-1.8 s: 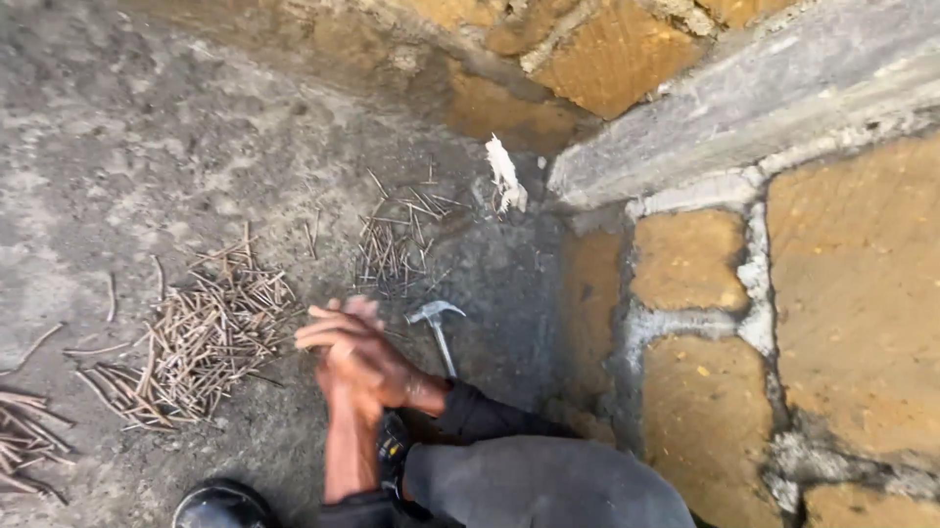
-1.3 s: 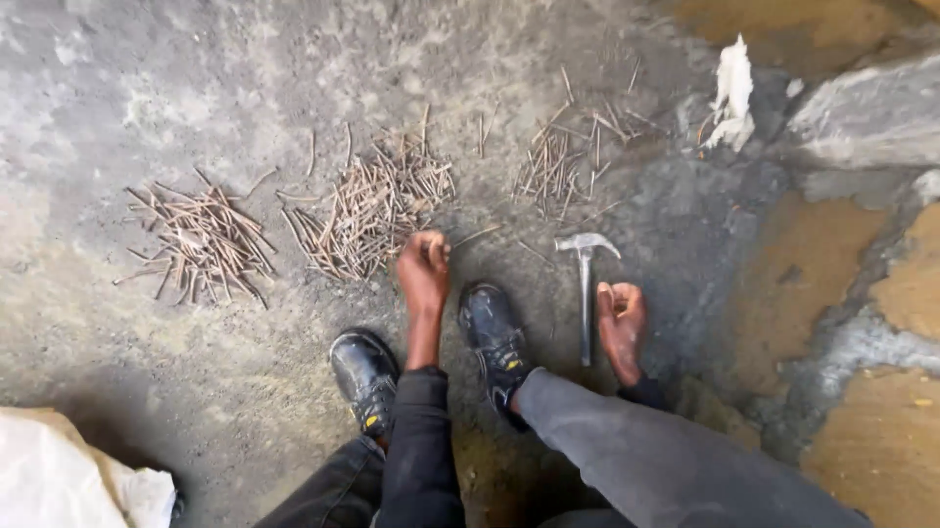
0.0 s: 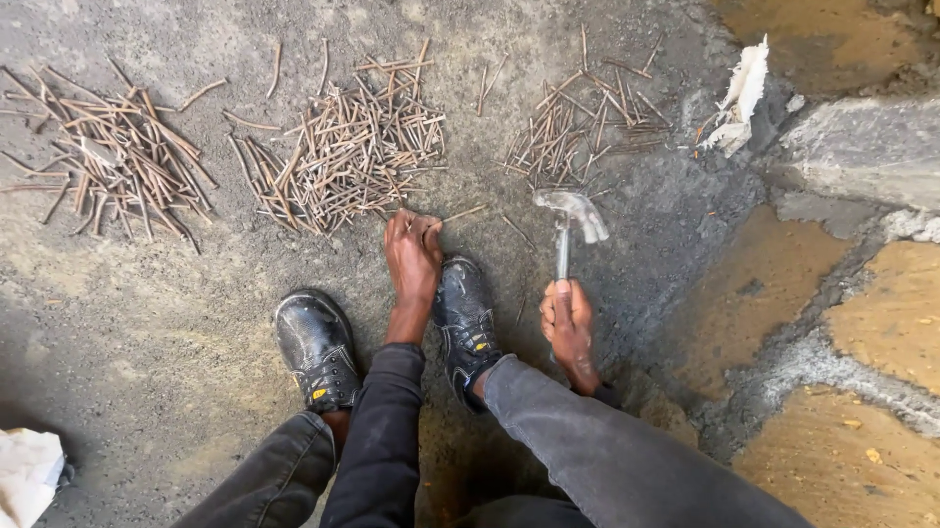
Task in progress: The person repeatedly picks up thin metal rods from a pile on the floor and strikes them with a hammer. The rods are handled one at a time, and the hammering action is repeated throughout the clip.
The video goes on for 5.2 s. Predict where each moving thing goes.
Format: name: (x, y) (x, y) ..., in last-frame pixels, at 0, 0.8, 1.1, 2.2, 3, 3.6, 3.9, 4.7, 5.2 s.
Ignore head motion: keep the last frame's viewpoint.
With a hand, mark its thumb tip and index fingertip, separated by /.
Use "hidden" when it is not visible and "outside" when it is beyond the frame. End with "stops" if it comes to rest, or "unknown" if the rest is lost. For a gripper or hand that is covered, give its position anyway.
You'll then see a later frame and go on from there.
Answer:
claw hammer: (564, 246) (527, 242) (524, 245) (504, 244) (520, 259) (555, 250) (512, 261) (520, 268) (523, 274)
left hand: (441, 225)/(437, 229) (444, 224)/(437, 231) (441, 224)/(432, 233) (448, 229)/(442, 228) (447, 233)/(446, 233) (449, 236)/(441, 236) (450, 238)/(442, 236) (410, 163)/(392, 170) (407, 178)/(401, 180)
right hand: (566, 285)/(548, 294) (530, 275)/(526, 293) (525, 277)/(528, 296) (510, 273)/(519, 299) (521, 287)/(525, 307) (550, 279)/(545, 307) (507, 281)/(516, 299) (519, 292)/(525, 314) (517, 294)/(526, 316)

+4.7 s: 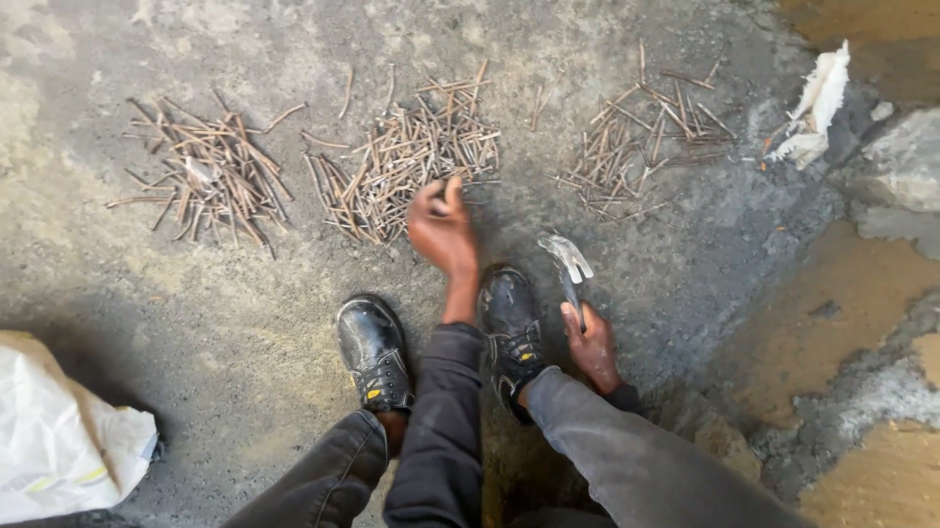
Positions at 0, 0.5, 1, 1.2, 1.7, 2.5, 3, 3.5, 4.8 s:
claw hammer: (568, 283) (571, 289) (572, 291) (574, 291) (565, 283) (574, 288) (585, 267) (600, 267) (594, 260)
thin rusty metal rod: hidden (439, 208) (480, 248) (480, 247) (501, 242) (500, 238) (498, 243) hidden hidden
left hand: (461, 179)/(443, 185) (457, 192)/(452, 195) (487, 248)/(481, 243) (486, 251)/(483, 246) (493, 247)/(488, 246) (495, 243)/(489, 244) (494, 248)/(491, 242) (559, 214)/(561, 205) (530, 231)/(522, 230)
right hand: (565, 308)/(572, 331) (563, 310)/(572, 334) (566, 310)/(570, 333) (566, 311)/(570, 333) (569, 307)/(565, 332) (570, 305)/(576, 334) (589, 296)/(581, 323) (603, 290)/(587, 315) (601, 284)/(585, 311)

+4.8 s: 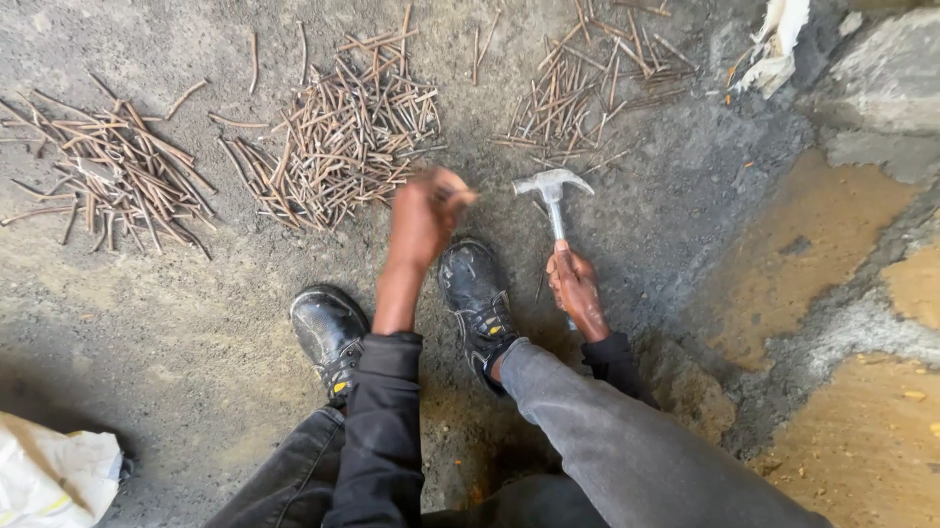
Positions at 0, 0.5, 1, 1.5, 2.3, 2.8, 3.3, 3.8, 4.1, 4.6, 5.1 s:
claw hammer: (555, 217) (557, 218) (561, 219) (513, 238) (534, 238) (534, 237) (537, 247) (522, 237) (538, 230) (542, 234) (523, 240)
thin rusty metal rod: (460, 198) (487, 208) (467, 195) (465, 207) (470, 204) (475, 203) (478, 201) (474, 201) (477, 201) (478, 197) (475, 206)
left hand: (479, 195)/(471, 195) (477, 222)/(469, 218) (460, 213)/(452, 212) (460, 221)/(456, 218) (470, 220)/(459, 214) stops
right hand: (564, 242)/(551, 271) (564, 242)/(550, 271) (568, 247)/(556, 275) (528, 265)/(529, 278) (541, 264)/(539, 276) (543, 263)/(536, 275) (544, 268)/(538, 276) (530, 265)/(533, 267) (548, 258)/(542, 265) (550, 260)/(541, 267) (526, 265)/(532, 274)

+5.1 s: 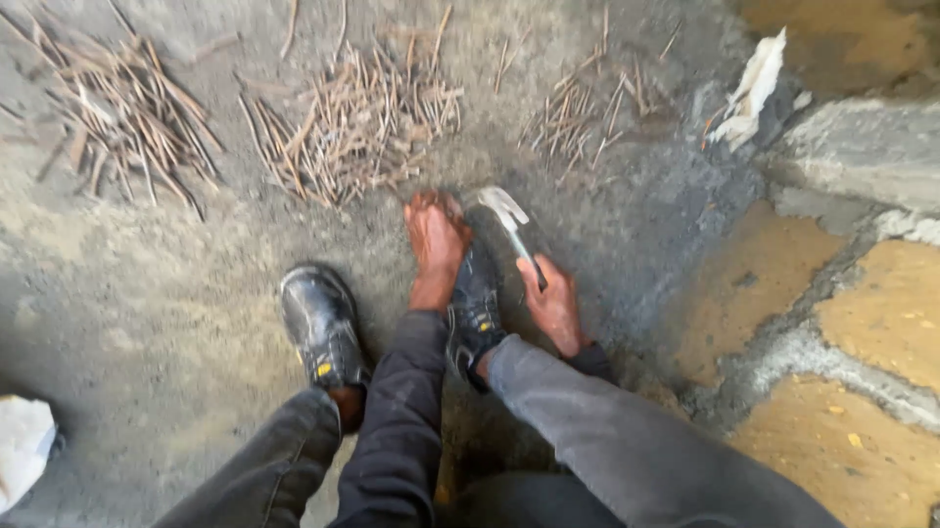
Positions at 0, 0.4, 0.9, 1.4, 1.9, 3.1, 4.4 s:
claw hammer: (519, 242) (536, 234) (524, 227) (521, 235) (518, 241) (535, 233) (540, 234)
right hand: (521, 265)/(524, 275) (542, 269)/(536, 267) (536, 263)/(530, 262) (530, 266)/(524, 269) (525, 271)/(525, 265) (540, 264)/(534, 260) (539, 265)/(527, 270)

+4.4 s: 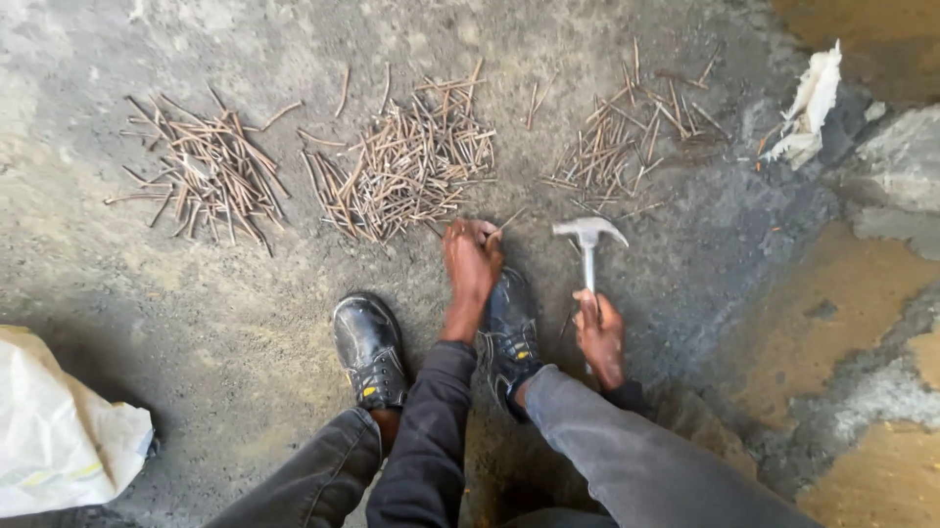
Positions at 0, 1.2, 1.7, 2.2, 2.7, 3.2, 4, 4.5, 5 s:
claw hammer: (589, 264) (590, 273) (602, 273) (601, 275) (604, 275) (605, 273) (579, 255) stops
thin rusty metal rod: hidden hidden (506, 236) (518, 230) (519, 226) (521, 224) (525, 225) (524, 234) (523, 226)
left hand: (500, 236)/(490, 239) (419, 191)/(417, 186) (499, 242)/(488, 241) (504, 237)/(489, 243) (505, 233)/(493, 235) (506, 237)/(501, 239) (516, 237)/(504, 238) (514, 244)/(506, 241) (516, 236)/(505, 236)
right hand: (586, 296)/(574, 300) (579, 297)/(568, 306) (593, 297)/(579, 306) (593, 298)/(580, 307) (596, 298)/(582, 306) (596, 297)/(584, 308) (575, 293)/(579, 298) (576, 288)/(583, 277) (574, 291)/(585, 274)

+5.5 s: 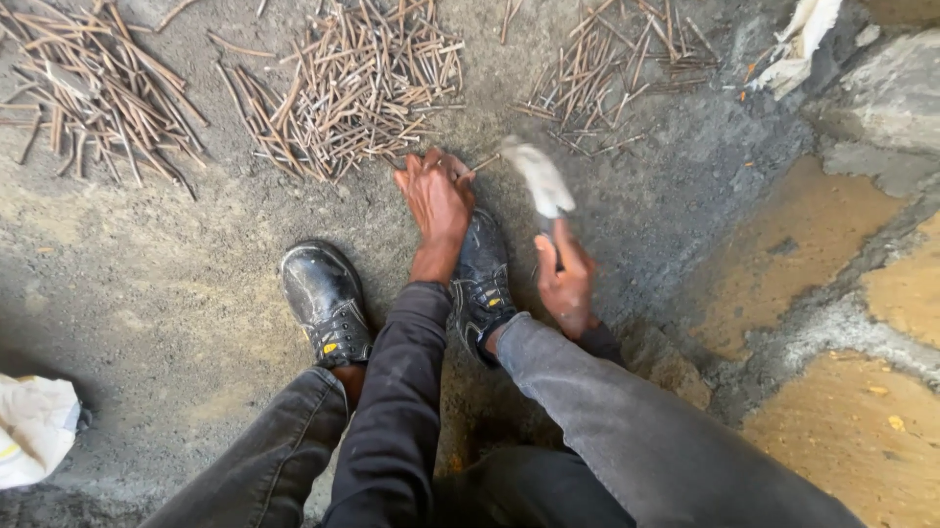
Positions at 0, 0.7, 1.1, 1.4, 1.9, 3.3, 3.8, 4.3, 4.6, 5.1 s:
claw hammer: (548, 213) (550, 219) (551, 222) (582, 220) (585, 219) (572, 220) (559, 221) (536, 211) (525, 210) (550, 222)
thin rusty metal rod: (483, 164) (485, 164) (484, 167) (484, 184) hidden hidden hidden hidden hidden hidden
thin rusty metal rod: hidden hidden hidden hidden hidden (483, 161) (469, 176) (472, 171) (466, 177) (473, 167)
left hand: (471, 175)/(460, 178) (469, 176)/(463, 176) (472, 181)/(460, 181) (471, 202)/(462, 199) (507, 175)/(491, 174) (467, 174)/(465, 168) (462, 185)/(456, 182) (459, 184)/(451, 187) (462, 185)/(452, 188) (457, 180)/(448, 178)
right hand: (535, 241)/(553, 217) (541, 252)/(558, 225) (541, 253)/(553, 227) (577, 263)/(589, 246) (579, 252)/(591, 237) (563, 252)/(574, 235) (561, 257)/(568, 237) (539, 240)/(549, 212) (537, 246)/(544, 220) (545, 248)/(559, 225)

